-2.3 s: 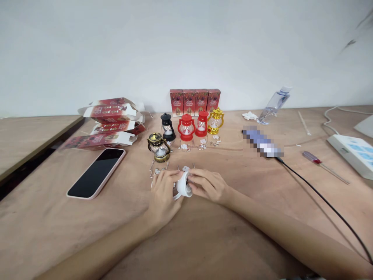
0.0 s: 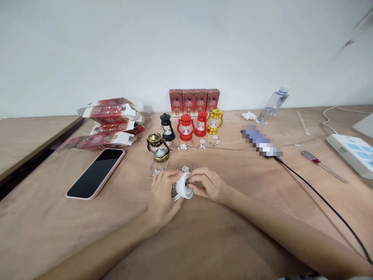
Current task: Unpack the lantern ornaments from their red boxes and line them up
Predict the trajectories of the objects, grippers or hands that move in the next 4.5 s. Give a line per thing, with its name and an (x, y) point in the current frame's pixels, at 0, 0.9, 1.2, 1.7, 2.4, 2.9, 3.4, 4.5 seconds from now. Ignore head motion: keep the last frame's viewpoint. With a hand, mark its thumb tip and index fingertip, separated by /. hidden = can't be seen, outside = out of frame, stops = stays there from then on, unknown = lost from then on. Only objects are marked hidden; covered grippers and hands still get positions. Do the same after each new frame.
white mini lantern: (181, 186) (180, 185) (180, 184) (179, 175) (177, 129) (183, 131) (180, 144) (182, 150)
left hand: (184, 186)/(184, 177) (183, 185)/(181, 176) (182, 185)/(180, 175) (177, 175)/(178, 167) (185, 129)/(192, 132) (194, 135)/(196, 138) (190, 151)/(190, 152) (171, 100)/(175, 88)
right hand: (191, 185)/(189, 183) (190, 185)/(190, 183) (192, 169)/(192, 170) (198, 161)/(191, 161) (202, 148)/(193, 150) (208, 152)/(203, 149) (197, 164)/(200, 158) (201, 161)/(202, 155)

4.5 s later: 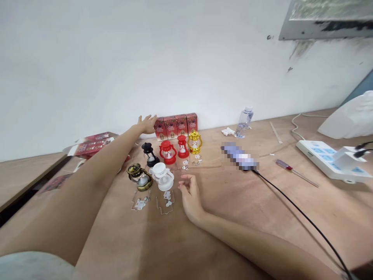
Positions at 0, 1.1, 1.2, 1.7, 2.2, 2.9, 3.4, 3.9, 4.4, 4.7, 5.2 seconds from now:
red lantern box: (159, 128) (163, 203) (168, 205) (172, 207) (167, 209) (165, 211) (180, 202) (180, 203) (174, 207) (171, 209) (216, 164)
left hand: (155, 129)/(158, 118) (140, 218)/(132, 205) (146, 221)/(137, 206) (147, 233)/(140, 215) (145, 236)/(134, 218) (138, 240)/(126, 240) (135, 223)/(131, 238) (137, 239)/(147, 240) (143, 223)/(142, 221) (138, 220)/(144, 216) (150, 179)/(152, 180)
right hand: (183, 186)/(183, 180) (181, 201)/(183, 176) (184, 197)/(184, 177) (188, 192)/(186, 179) (184, 202)/(182, 185) (183, 203)/(180, 185) (195, 179)/(185, 178) (194, 179)/(185, 179) (194, 188)/(186, 178) (192, 194)/(186, 180) (228, 157)/(219, 155)

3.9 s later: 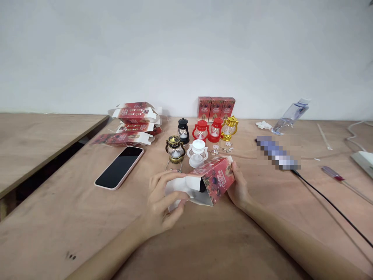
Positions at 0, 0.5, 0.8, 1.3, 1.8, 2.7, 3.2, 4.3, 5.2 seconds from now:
red lantern box: (214, 180) (208, 182) (205, 183) (251, 153) (264, 139) (217, 105) (183, 123) (180, 123) (127, 91)
large black lantern with round globe: hidden hidden hidden (233, 152) (225, 154) (227, 159) stops
left hand: (180, 198)/(188, 201) (183, 187)/(180, 186) (179, 183)/(182, 182) (205, 146)/(204, 148) (221, 135)/(220, 140) (210, 138)/(219, 78) (176, 131)/(189, 104) (177, 131)/(182, 109) (136, 107)/(113, 93)
right hand: (233, 161)/(219, 159) (235, 168)/(223, 158) (233, 174)/(223, 160) (272, 148)/(259, 144) (284, 149)/(271, 145) (231, 123)/(256, 76) (193, 137)/(196, 121) (210, 132)/(203, 126) (235, 114)/(229, 113)

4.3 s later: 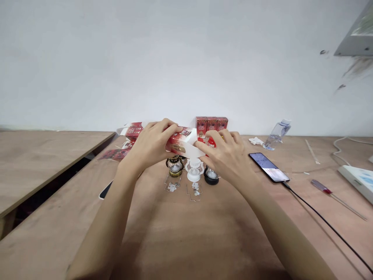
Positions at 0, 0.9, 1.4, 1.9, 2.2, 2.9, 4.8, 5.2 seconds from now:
red lantern box: (180, 142) (139, 118) (162, 138) (171, 142) (175, 141) (143, 131) (136, 142) (136, 142)
large black lantern with round globe: (212, 174) (212, 174) (212, 174) (212, 174) (212, 174) (212, 174) (212, 199) (201, 198)
left hand: (177, 149)/(181, 132) (146, 131)/(129, 121) (167, 147)/(169, 121) (173, 152)/(178, 126) (174, 145)/(181, 123) (137, 132)/(146, 128) unknown
right hand: (203, 150)/(198, 145) (221, 137)/(218, 135) (201, 157)/(189, 146) (191, 163)/(184, 149) (190, 165)/(183, 145) (197, 157)/(192, 157) (226, 184)/(220, 188) (216, 191)/(215, 185)

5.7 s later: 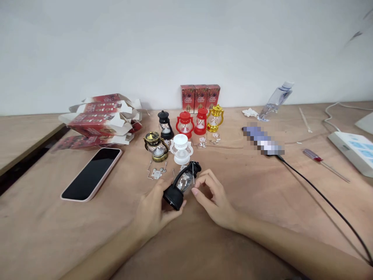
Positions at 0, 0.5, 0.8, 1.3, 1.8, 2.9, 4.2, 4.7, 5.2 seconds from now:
large black lantern with round globe: (182, 184) (174, 189) (183, 189) (177, 190) (187, 194) (187, 198) (169, 203) (174, 204) (172, 199)
bent wire lantern handle: (194, 176) (200, 179) (203, 186) hidden hidden (211, 181) (203, 170) stops
left hand: (181, 198)/(174, 181) (174, 195)/(163, 182) (182, 199)/(171, 187) (167, 196)/(162, 183) (178, 204)/(170, 189) (182, 208)/(173, 191) (178, 203)/(178, 185) (181, 206)/(188, 190) (177, 200)/(181, 183)
right hand: (196, 189)/(198, 193) (202, 171)/(205, 184) (205, 177)/(210, 192) (201, 178)/(205, 187) (204, 182)/(209, 188) (204, 171)/(203, 178) (207, 183)/(203, 184) (196, 206)/(188, 211) (207, 171)/(205, 175)

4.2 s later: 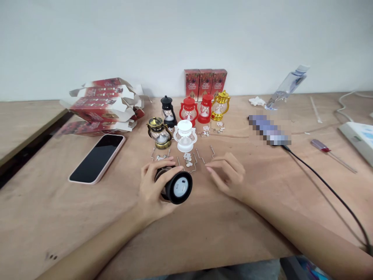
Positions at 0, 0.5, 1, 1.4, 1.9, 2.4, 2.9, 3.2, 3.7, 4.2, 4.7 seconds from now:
large black lantern with round globe: (174, 184) (179, 186) (176, 181) (177, 184) (178, 187) (177, 190) (178, 192) (179, 192) (178, 190) (175, 184) (175, 186)
left hand: (182, 187)/(182, 169) (184, 190)/(192, 174) (180, 184)/(185, 168) (184, 186)/(188, 172) (184, 188)/(193, 177) (185, 191)/(194, 180) (186, 192)/(195, 181) (186, 193)/(196, 181) (186, 191)/(194, 177) (186, 185)/(188, 169) (185, 187)/(189, 171)
right hand: (210, 169)/(207, 169) (199, 189)/(191, 194) (210, 158)/(209, 162) (196, 186)/(193, 188) (198, 188)/(190, 193) (196, 191)/(191, 196) (200, 193)/(194, 196) (199, 194)/(193, 196) (196, 187)/(192, 192) (188, 185)/(195, 188) (187, 191)/(190, 182)

